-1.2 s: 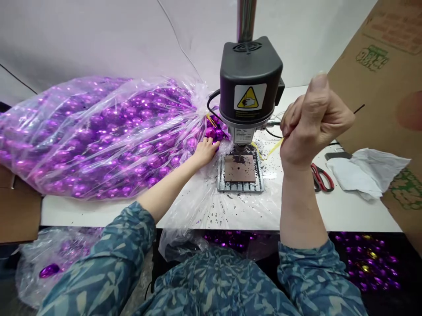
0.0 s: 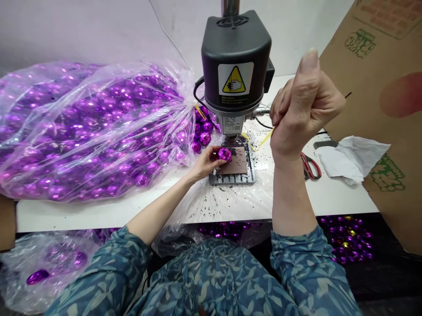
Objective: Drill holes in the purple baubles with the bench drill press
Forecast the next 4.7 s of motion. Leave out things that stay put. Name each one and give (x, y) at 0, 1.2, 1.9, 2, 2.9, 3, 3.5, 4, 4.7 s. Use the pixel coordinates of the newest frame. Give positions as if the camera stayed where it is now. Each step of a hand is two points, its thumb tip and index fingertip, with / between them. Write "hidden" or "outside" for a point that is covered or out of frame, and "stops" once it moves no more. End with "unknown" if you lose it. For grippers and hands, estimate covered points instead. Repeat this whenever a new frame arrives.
purple bauble: (205, 138) (205, 138) (205, 138) (205, 138) (205, 138) (205, 138) (211, 141) (224, 158) (231, 157)
drill press feed lever: (266, 112) (263, 114) (264, 121) (262, 123) (260, 109) (261, 109) (264, 110) stops
left hand: (226, 161)/(222, 149) (236, 164)/(228, 150) (236, 165)/(228, 151) (236, 165)/(228, 151) (223, 201)/(228, 194) (212, 160)/(217, 156) (216, 148)/(211, 134) (226, 165)/(225, 150) (235, 164)/(229, 150)
right hand: (320, 56)/(282, 114) (309, 74)/(279, 128) (288, 132)/(273, 153) (286, 134)/(272, 155) (309, 34)/(282, 92) (311, 33)/(283, 96) (312, 41)/(282, 97) (313, 44)/(284, 101) (313, 53)/(287, 103)

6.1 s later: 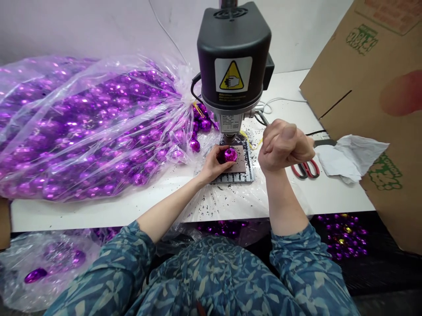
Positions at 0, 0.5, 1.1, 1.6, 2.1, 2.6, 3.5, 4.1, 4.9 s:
purple bauble: (194, 146) (194, 146) (194, 146) (197, 140) (213, 151) (225, 153) (230, 156) (230, 155) (226, 183)
drill press feed lever: (264, 120) (265, 113) (262, 113) (263, 110) (264, 110) (266, 111) (264, 113) (264, 119) (264, 111)
left hand: (235, 162)/(229, 148) (233, 161)/(225, 149) (223, 226)/(233, 220) (198, 147)/(203, 141) (213, 147)/(213, 141) (228, 160)/(222, 145) (235, 162)/(226, 149) (234, 161)/(226, 149) (234, 190)/(227, 178)
right hand: (289, 129)/(273, 151) (313, 55)/(279, 114) (313, 38)/(285, 89) (319, 32)/(283, 100) (345, 33)/(283, 103) (316, 42)/(282, 106) (332, 65)/(283, 121) (292, 122)/(275, 150) (317, 29)/(282, 100)

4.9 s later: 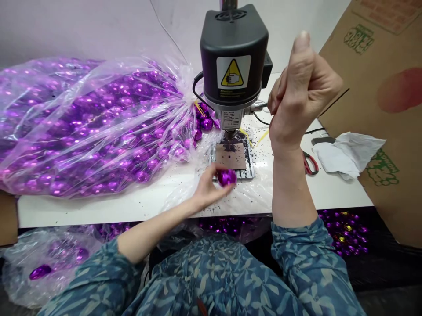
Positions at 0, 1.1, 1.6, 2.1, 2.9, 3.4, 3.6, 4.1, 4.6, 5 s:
purple bauble: (207, 125) (212, 132) (221, 145) (229, 148) (231, 151) (231, 151) (231, 150) (221, 158) hidden hidden
drill press feed lever: (263, 105) (264, 103) (264, 105) (266, 105) (262, 108) (262, 115) (263, 104) (264, 99) stops
left hand: (234, 186)/(228, 174) (213, 133)/(213, 125) (222, 146)/(220, 138) (231, 156)/(226, 142) (235, 158)/(228, 146) (235, 158)/(228, 146) (235, 158)/(228, 147) (228, 171)/(226, 159) (221, 187)/(231, 182) (201, 138)/(206, 132)
right hand: (308, 29)/(280, 95) (317, 36)/(281, 103) (329, 45)/(282, 106) (323, 49)/(282, 108) (302, 85)/(278, 131) (285, 121)/(271, 148) (307, 52)/(277, 112) (303, 4)/(289, 72) (304, 3)/(287, 72) outside/(283, 76)

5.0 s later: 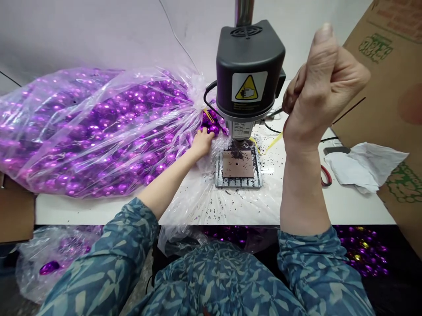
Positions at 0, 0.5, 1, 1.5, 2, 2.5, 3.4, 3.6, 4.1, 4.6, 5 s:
purple bauble: (213, 130) (217, 140) (233, 156) (239, 160) (239, 160) (239, 160) (234, 166) (234, 236) hidden hidden hidden
purple bauble: hidden hidden (217, 131) (217, 131) (217, 131) (217, 131) (217, 131) (217, 131) (214, 131) (218, 133) (219, 157)
drill press feed lever: (278, 111) (278, 112) (280, 115) (280, 117) (275, 122) (274, 125) (278, 116) stops
left hand: (208, 144)/(213, 139) (216, 135)/(216, 133) (233, 156)/(228, 150) (241, 167)/(236, 154) (241, 167)/(235, 154) (241, 167)/(235, 154) (237, 172)/(231, 160) (231, 250)/(242, 236) (215, 139)/(220, 133) (221, 136)/(219, 128) (220, 154)/(219, 148)
right hand: (327, 20)/(299, 91) (329, 14)/(299, 93) (333, 34)/(298, 97) (344, 27)/(300, 103) (333, 90)/(292, 140) (312, 119)/(290, 153) (330, 40)/(298, 102) (355, 53)/(297, 103) (356, 49)/(297, 110) (340, 45)/(296, 111) (341, 56)/(295, 109)

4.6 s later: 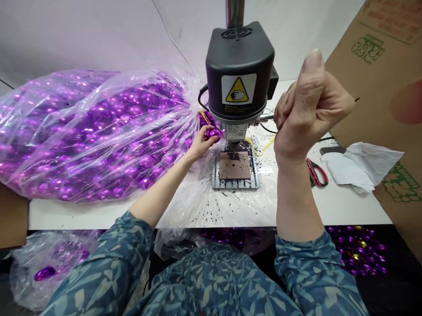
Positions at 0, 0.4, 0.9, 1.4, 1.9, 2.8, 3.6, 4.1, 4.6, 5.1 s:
purple bauble: (214, 134) (214, 159) (226, 161) (235, 163) (235, 161) (234, 162) (231, 248) hidden hidden hidden
purple bauble: hidden hidden hidden hidden hidden hidden hidden (217, 135) (217, 144) (218, 155)
drill press feed lever: (270, 117) (268, 118) (270, 121) (270, 122) (268, 123) (267, 128) (267, 118) stops
left hand: (217, 137)/(215, 129) (216, 155)/(215, 149) (230, 167)/(226, 153) (237, 170)/(232, 156) (238, 169)/(233, 154) (239, 169)/(233, 154) (231, 251)/(240, 237) (216, 150)/(221, 149) unknown
right hand: (325, 47)/(287, 113) (327, 59)/(287, 111) (338, 57)/(288, 117) (321, 60)/(286, 121) (347, 81)/(289, 130) (296, 134)/(279, 158) (313, 56)/(285, 113) (318, 53)/(287, 115) (317, 54)/(285, 118) (324, 59)/(287, 120)

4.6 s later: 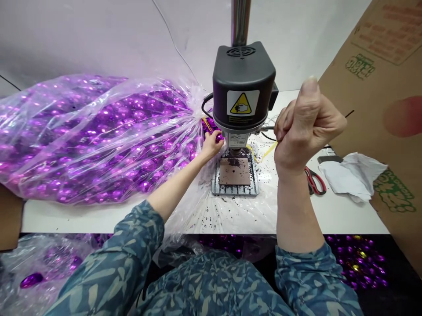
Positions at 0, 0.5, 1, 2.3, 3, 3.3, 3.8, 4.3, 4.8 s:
purple bauble: (218, 150) (218, 161) (229, 165) (235, 167) (235, 168) (230, 169) (217, 182) (214, 191) (230, 252)
drill press feed lever: (270, 128) (269, 130) (270, 132) (267, 136) (269, 131) (269, 127) (267, 129) stops
right hand: (313, 78)/(284, 130) (319, 83)/(287, 131) (332, 89)/(286, 131) (298, 140)/(282, 165) (308, 80)/(284, 130) (306, 60)/(289, 114) (314, 65)/(287, 113) (314, 65)/(288, 114) (319, 66)/(286, 115)

